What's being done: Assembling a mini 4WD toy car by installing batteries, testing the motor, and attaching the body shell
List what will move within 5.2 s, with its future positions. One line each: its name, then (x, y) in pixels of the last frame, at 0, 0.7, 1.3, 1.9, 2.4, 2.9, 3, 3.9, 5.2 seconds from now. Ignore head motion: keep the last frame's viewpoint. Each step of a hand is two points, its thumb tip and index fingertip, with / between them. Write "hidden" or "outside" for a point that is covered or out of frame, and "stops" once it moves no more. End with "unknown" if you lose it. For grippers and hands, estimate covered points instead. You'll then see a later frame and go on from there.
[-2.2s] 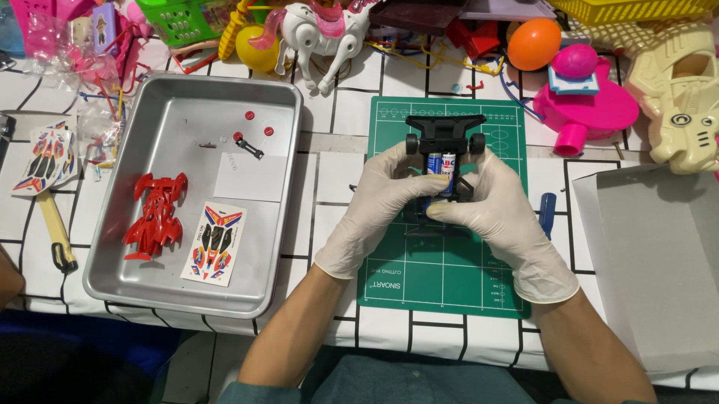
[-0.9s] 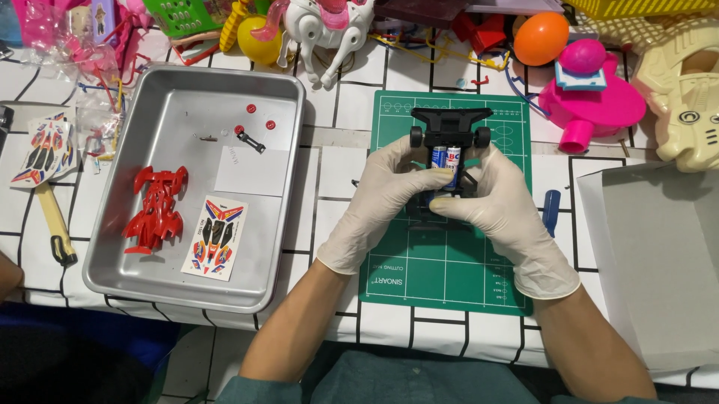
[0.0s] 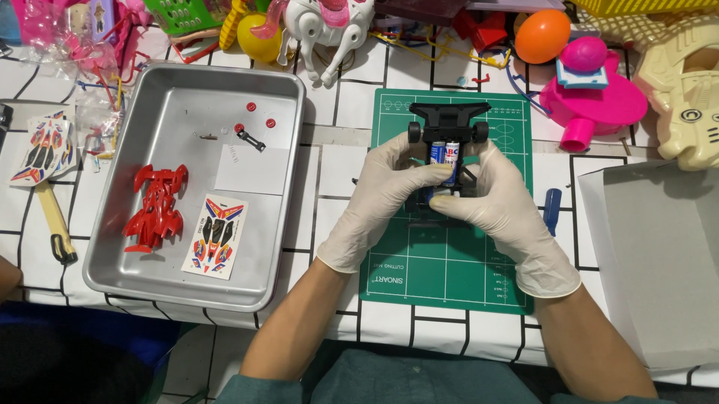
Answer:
black toy car chassis: (445, 163) (446, 164) (456, 175) (461, 186) (462, 185) (466, 186) (466, 186) (470, 188) (458, 177)
blue and white AA battery: (451, 162) (453, 160) (462, 174) (468, 186) (469, 184) (472, 187) (472, 187) (476, 189) (464, 177)
blue and white AA battery: (437, 160) (438, 157) (450, 170) (455, 183) (457, 181) (459, 182) (460, 182) (464, 184) (451, 173)
left hand: (457, 173)/(448, 142) (461, 170)/(450, 142) (466, 186)/(452, 159) (474, 199)/(464, 173) (473, 197)/(464, 170) (474, 192)/(467, 166) (473, 192)/(467, 168) (476, 195)/(470, 172) (465, 181)/(457, 159)
right hand: (427, 205)/(444, 151) (467, 160)/(464, 143) (469, 157)/(476, 134) (460, 165)/(472, 145) (464, 154)/(469, 140) (471, 154)/(468, 139) (472, 154)/(469, 141) (482, 143)/(479, 141) (466, 153)/(479, 149)

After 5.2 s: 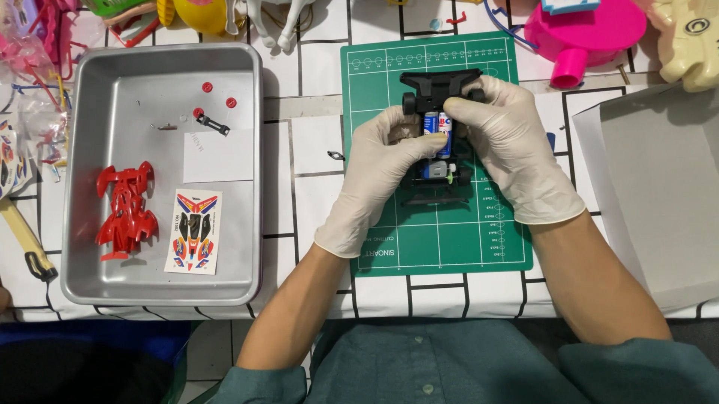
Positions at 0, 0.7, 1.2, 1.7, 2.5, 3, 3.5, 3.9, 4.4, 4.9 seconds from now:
black toy car chassis: (438, 135) (450, 123) (445, 128) (446, 128) (450, 125) (450, 125) (446, 124) (422, 112) (429, 117) (434, 119)
blue and white AA battery: (445, 134) (456, 125) (451, 130) (451, 129) (456, 125) (456, 126) (452, 122) (430, 111) (436, 112) (443, 113)
blue and white AA battery: (430, 131) (442, 122) (437, 127) (438, 127) (442, 124) (442, 124) (438, 120) (415, 110) (422, 115) (426, 116)
left hand: (445, 138)/(436, 114) (460, 158)/(447, 111) (457, 162)/(444, 120) (458, 161)/(445, 122) (457, 155)/(450, 116) (459, 155)/(450, 117) (455, 146)/(445, 111) (431, 124)/(422, 99) (437, 129)/(429, 100) (440, 130)/(432, 102)
right hand: (445, 107)/(458, 100) (461, 92)/(476, 82) (456, 97)/(471, 90) (457, 96)/(473, 89) (471, 83)/(462, 65) (470, 84)/(461, 65) (454, 79)/(455, 53) (449, 100)/(459, 83) (436, 116)/(445, 77) (445, 116)/(446, 75)

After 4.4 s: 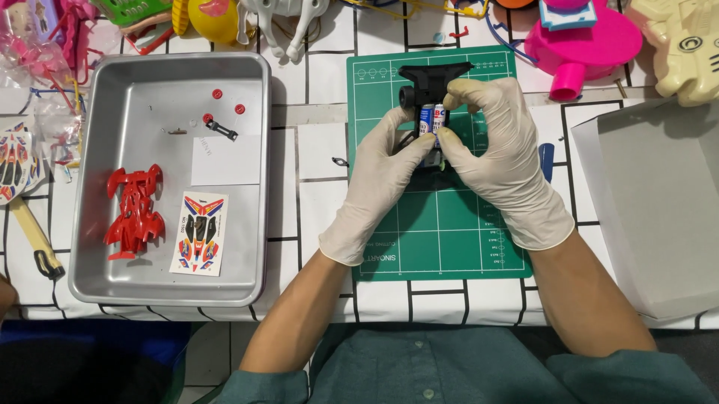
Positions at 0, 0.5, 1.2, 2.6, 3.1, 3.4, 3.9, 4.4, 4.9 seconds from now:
blue and white AA battery: (439, 121) (446, 122) (479, 108) hidden (489, 111) (489, 123) (387, 146) (308, 164) (245, 179)
blue and white AA battery: (426, 123) (430, 125) (427, 126) (461, 107) (492, 92) (488, 94) (279, 189) (253, 194) (237, 196)
small black plastic clip: (221, 129) (221, 129) (221, 129) (221, 129) (221, 129) (221, 129) (221, 129) (221, 129) (278, 123)
left hand: (440, 137)/(433, 109) (444, 139)/(436, 112) (442, 156)/(433, 118) (447, 164)/(434, 112) (439, 151)/(427, 115) (435, 151)/(423, 112) (436, 154)/(422, 114) (446, 146)/(425, 108) (432, 146)/(409, 103)
right hand: (439, 125)/(449, 87) (448, 125)/(450, 85) (485, 93)/(496, 65) (465, 113)/(462, 111) (490, 107)/(474, 69) (494, 84)/(467, 74) (291, 193)/(256, 208) (217, 199)/(225, 199) (261, 163)/(234, 141)

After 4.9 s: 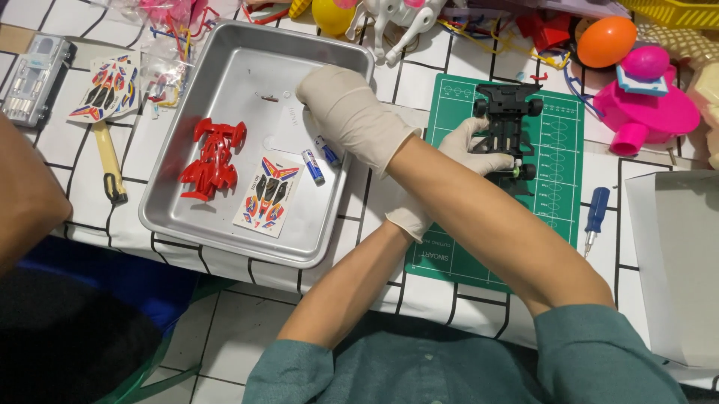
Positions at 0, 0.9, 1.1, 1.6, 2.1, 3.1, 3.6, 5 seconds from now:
small black plastic clip: (378, 108) (549, 118) (526, 135) (519, 134) stops
left hand: (512, 160)/(488, 121) (494, 115)/(505, 128) (499, 122)/(507, 133) (494, 158)/(505, 131) (493, 161)/(507, 131) (512, 129)/(516, 139) (514, 126)/(520, 136) (509, 121)/(512, 132)
right hand: (336, 143)/(318, 118) (541, 125)/(556, 111) (534, 144)/(534, 127) (527, 139)/(527, 126) (527, 135)/(526, 128) (518, 141)/(524, 130) (560, 129)/(554, 124) (544, 133)/(552, 124)

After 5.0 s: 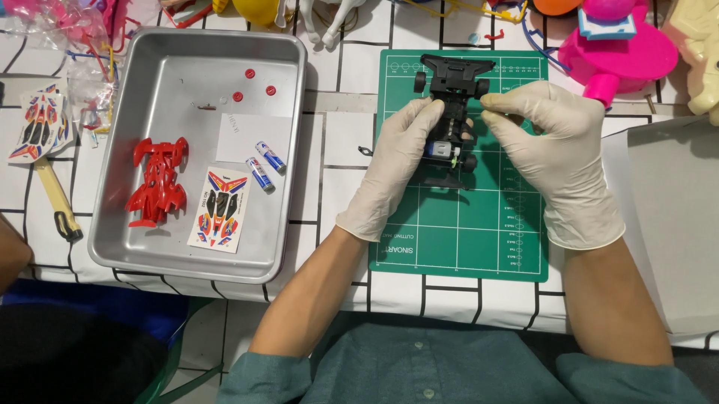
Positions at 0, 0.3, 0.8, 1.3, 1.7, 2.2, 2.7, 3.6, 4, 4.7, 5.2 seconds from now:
black toy car chassis: (448, 119) (448, 120) (447, 122) (444, 119) (436, 100) (429, 117) (437, 117) (431, 104) (423, 97) (435, 104) (438, 105)
small black plastic clip: (451, 113) (450, 114) (446, 116) (444, 113) (438, 112) (430, 111) (437, 111) (429, 98) hidden hidden hidden
red car body shell: (158, 182) (158, 182) (158, 182) (158, 182) (158, 182) (141, 183) (168, 170) (470, 65) (433, 97) (449, 106) (450, 109)
left hand: (442, 101)/(452, 112) (438, 99)/(452, 113) (435, 102)/(442, 119) (426, 97)/(444, 112) (426, 99)/(434, 109) (423, 107)/(428, 100) (431, 102)/(435, 97) (389, 75)/(442, 78) (428, 89)/(423, 67) (401, 80)/(437, 60) (404, 83)/(441, 67)
right hand: (486, 108)/(490, 98) (479, 113)/(480, 102) (477, 114)/(478, 103) (476, 114)/(475, 103) (399, 138)/(391, 136) (175, 236)/(110, 210) (186, 207)/(175, 202) (501, 114)/(507, 111) (447, 151)/(447, 129) (441, 155)/(467, 93) (444, 158)/(466, 102)

